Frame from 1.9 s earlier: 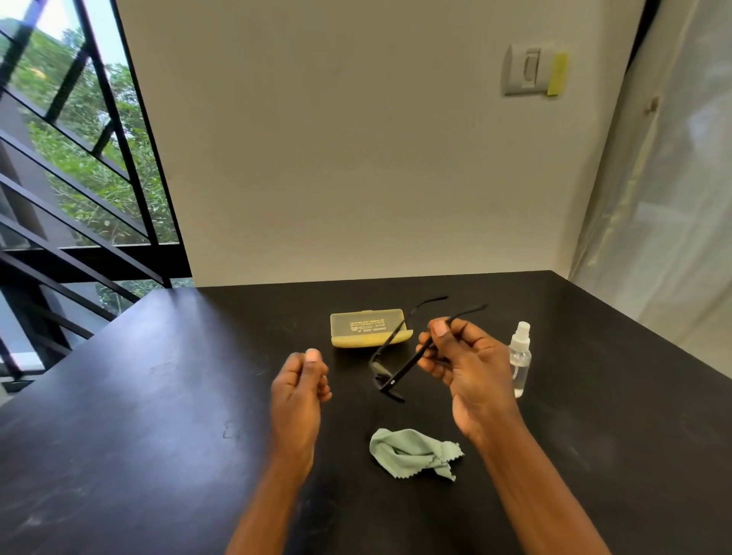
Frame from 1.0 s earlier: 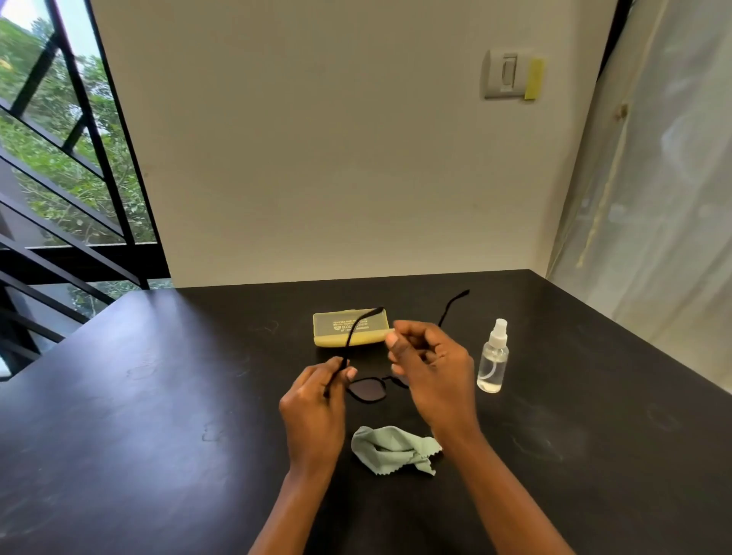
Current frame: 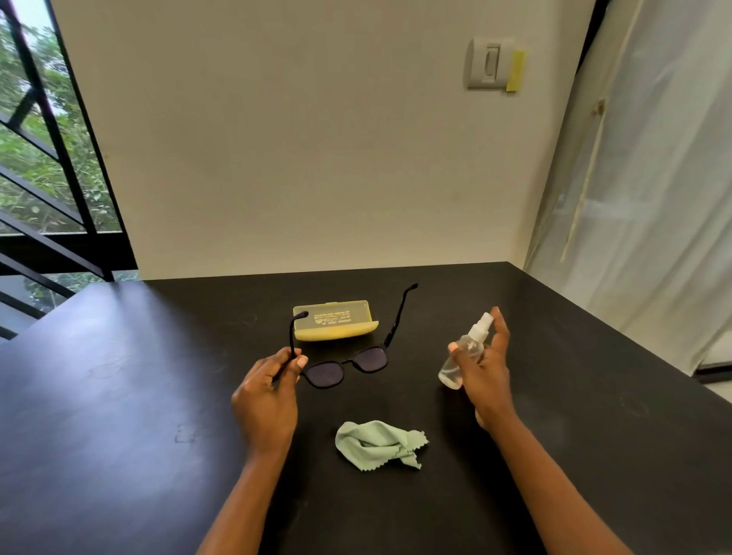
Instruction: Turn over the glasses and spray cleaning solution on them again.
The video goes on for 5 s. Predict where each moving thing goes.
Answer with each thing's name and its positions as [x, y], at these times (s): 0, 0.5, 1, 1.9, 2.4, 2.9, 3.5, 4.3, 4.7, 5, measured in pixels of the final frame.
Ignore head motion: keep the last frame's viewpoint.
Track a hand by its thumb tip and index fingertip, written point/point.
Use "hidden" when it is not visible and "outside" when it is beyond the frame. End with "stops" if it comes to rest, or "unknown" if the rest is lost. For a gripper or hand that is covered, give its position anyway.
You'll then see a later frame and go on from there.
black-framed glasses: [347, 363] [348, 357] [354, 353] [356, 354] [363, 360] [361, 358] [355, 356] [349, 357] stops
small clear spray bottle: [464, 352] [404, 378] [360, 382] [404, 371] [366, 387] [409, 370] [467, 341] [476, 341] [473, 350] [473, 350]
light green cleaning cloth: [377, 444] [377, 444] [377, 444] [377, 444] [377, 444] [377, 444] [377, 444] [377, 444] [356, 455] [356, 452]
left hand: [301, 359]/[291, 345] [305, 357]/[294, 343] [315, 359]/[306, 342] [315, 359]/[306, 342] [322, 361]/[314, 345] [319, 359]/[312, 343] [312, 357]/[303, 341] [302, 358]/[293, 342] stops
right hand: [452, 347]/[491, 306] [384, 371]/[390, 320] [353, 392]/[346, 345] [393, 387]/[390, 341] [359, 407]/[347, 363] [396, 385]/[397, 341] [452, 347]/[467, 308] [450, 337]/[470, 315] [352, 428]/[355, 430] [357, 423]/[354, 429]

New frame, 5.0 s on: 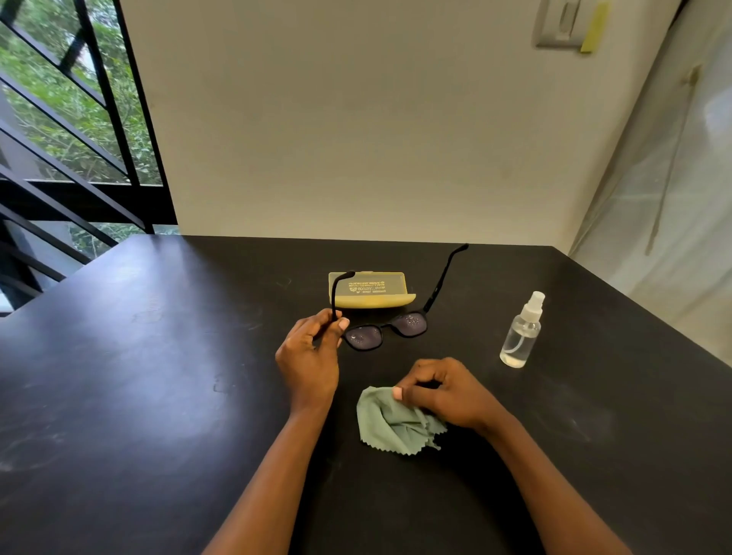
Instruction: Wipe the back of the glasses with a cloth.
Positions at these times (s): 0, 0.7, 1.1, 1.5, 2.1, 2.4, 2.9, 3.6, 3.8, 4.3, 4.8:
black-framed glasses: [387, 326] [387, 332] [396, 331] [404, 322] [399, 323] [403, 323] [395, 325] [397, 329] [397, 329] [392, 341] [392, 347]
light green cleaning cloth: [396, 421] [416, 367] [395, 331] [383, 334] [391, 330] [380, 341] [395, 336] [383, 349] [386, 351] [395, 362] [397, 356]
left hand: [342, 320]/[331, 305] [351, 324]/[342, 307] [356, 326]/[351, 309] [357, 325]/[354, 308] [354, 325]/[354, 308] [356, 325]/[354, 307] [357, 326]/[357, 306] [356, 327]/[356, 308] [355, 326]/[355, 309] [365, 332]/[364, 315] [367, 331]/[366, 316]
right hand: [393, 393]/[390, 398] [399, 325]/[396, 328] [373, 367]/[384, 330] [382, 355]/[367, 336] [378, 350]/[375, 322] [383, 358]/[372, 341] [381, 357]/[392, 326] [377, 367]/[376, 351] [379, 355]/[376, 341] [397, 330]/[392, 322] [402, 318]/[390, 329]

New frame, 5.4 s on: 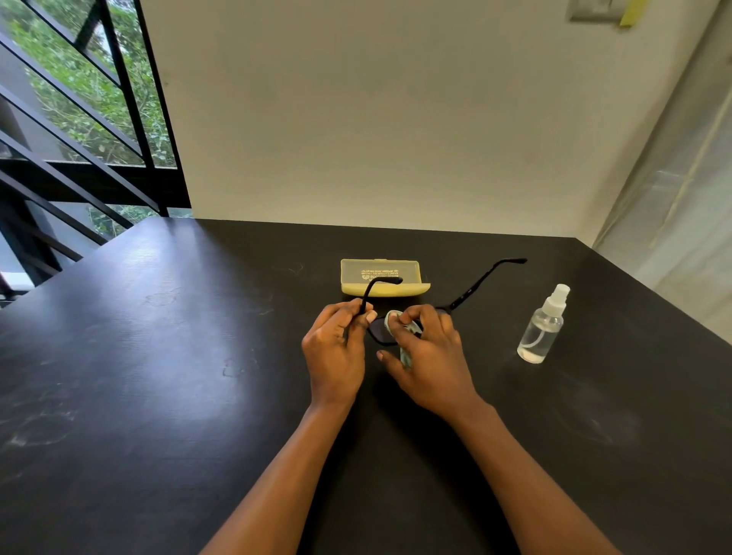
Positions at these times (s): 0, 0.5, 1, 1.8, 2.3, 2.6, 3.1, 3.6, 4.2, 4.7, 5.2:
light green cleaning cloth: [401, 333] [392, 336] [400, 325] [402, 326] [393, 332] [427, 346] [445, 336] [439, 316] [438, 321] [439, 315] [434, 331]
left hand: [367, 313]/[364, 294] [369, 311]/[363, 294] [368, 313]/[368, 298] [365, 312]/[366, 295] [364, 311]/[366, 293] [355, 306]/[352, 291] [358, 308]/[355, 293] [361, 309]/[362, 293] [354, 303]/[351, 289] stops
right hand: [381, 351]/[388, 317] [391, 352]/[395, 339] [382, 341]/[397, 312] [383, 346]/[396, 314] [385, 351]/[383, 335] [420, 323]/[420, 315] [445, 306]/[455, 302] [423, 337]/[431, 297] [426, 334]/[445, 311] [422, 328]/[419, 299] [427, 335]/[442, 320]

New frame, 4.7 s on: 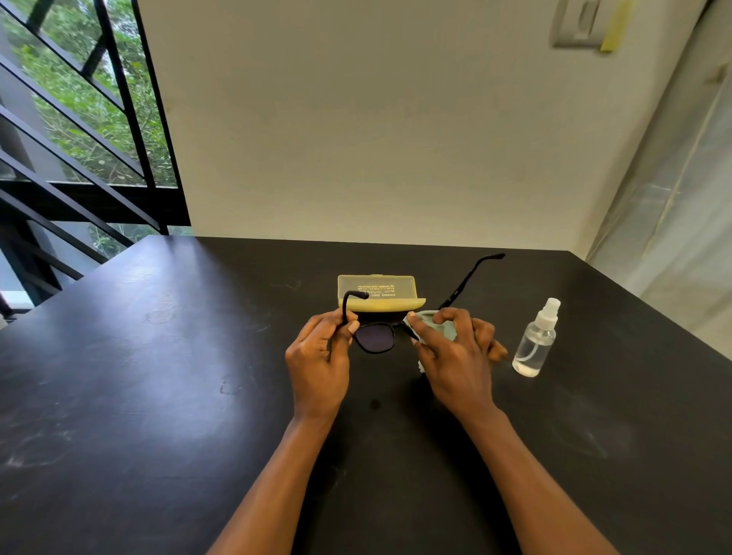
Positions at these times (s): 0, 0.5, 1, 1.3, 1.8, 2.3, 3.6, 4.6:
black-framed glasses: [398, 327] [394, 327] [397, 330] [397, 332] [397, 329] [398, 332] [395, 329] [382, 329]
light green cleaning cloth: [433, 330] [429, 346] [428, 334] [426, 343] [427, 345] [426, 340] [428, 346] [424, 457]
left hand: [351, 322]/[349, 308] [346, 321]/[348, 308] [351, 323]/[350, 308] [348, 322]/[349, 309] [352, 322]/[351, 309] [349, 322]/[349, 308] [347, 320]/[348, 307] [333, 322]/[329, 307]
right hand: [417, 343]/[414, 314] [422, 350]/[437, 334] [414, 346]/[414, 318] [416, 350]/[419, 337] [419, 350]/[434, 319] [421, 349]/[412, 326] [427, 353]/[427, 339] [450, 325]/[429, 352]

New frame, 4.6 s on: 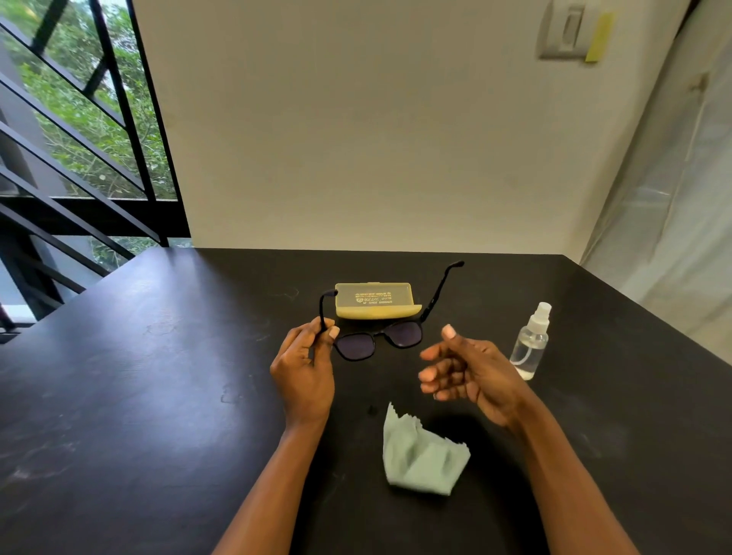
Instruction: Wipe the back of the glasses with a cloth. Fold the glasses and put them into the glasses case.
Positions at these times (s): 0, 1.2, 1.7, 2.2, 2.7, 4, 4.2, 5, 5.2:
black-framed glasses: [379, 335] [397, 351] [398, 350] [395, 350] [393, 357] [379, 353] [379, 352] [396, 332] [401, 335]
left hand: [330, 330]/[326, 315] [346, 334]/[342, 313] [350, 343]/[360, 325] [348, 341]/[344, 327] [341, 348]/[344, 336] [366, 335]/[366, 327] [369, 333]/[372, 324] [349, 346]/[358, 339] [352, 353]/[356, 339]
right hand: [444, 331]/[424, 357] [447, 332]/[443, 320] [450, 331]/[446, 316] [448, 335]/[445, 318] [442, 346]/[433, 328] [368, 383]/[370, 328] [373, 374]/[374, 327] [424, 340]/[422, 308] [441, 343]/[436, 317]

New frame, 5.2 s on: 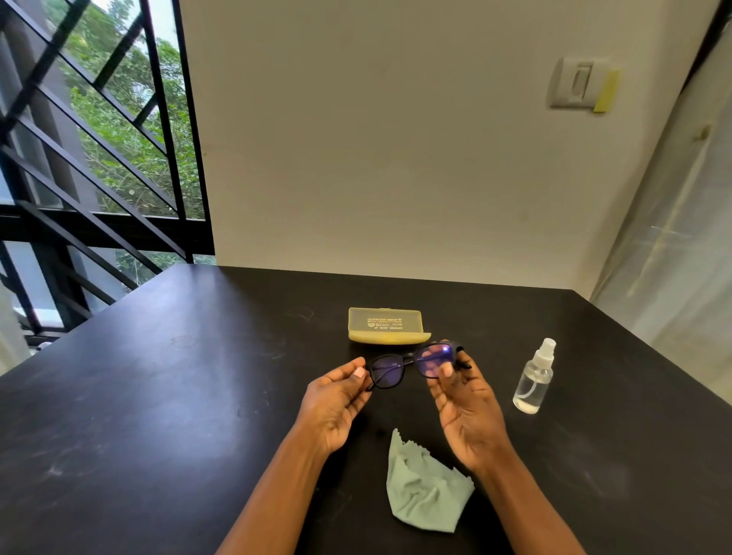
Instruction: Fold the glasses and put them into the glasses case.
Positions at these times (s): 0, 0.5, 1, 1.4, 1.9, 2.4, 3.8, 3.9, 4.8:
black-framed glasses: [411, 362] [401, 371] [393, 367] [393, 325] [391, 317] [389, 331] [390, 339] stops
left hand: [363, 376]/[367, 363] [356, 381]/[358, 370] [353, 364]/[353, 357] [357, 320]/[356, 314] [356, 308]/[355, 304] [355, 323]/[354, 319] [353, 339]/[352, 328] stops
right hand: [448, 373]/[444, 346] [438, 369]/[436, 354] [431, 360]/[427, 356] [432, 321]/[427, 318] [423, 315]/[423, 312] [419, 330]/[420, 326] [423, 338]/[422, 327] [422, 336]/[423, 327] [422, 337]/[424, 335]

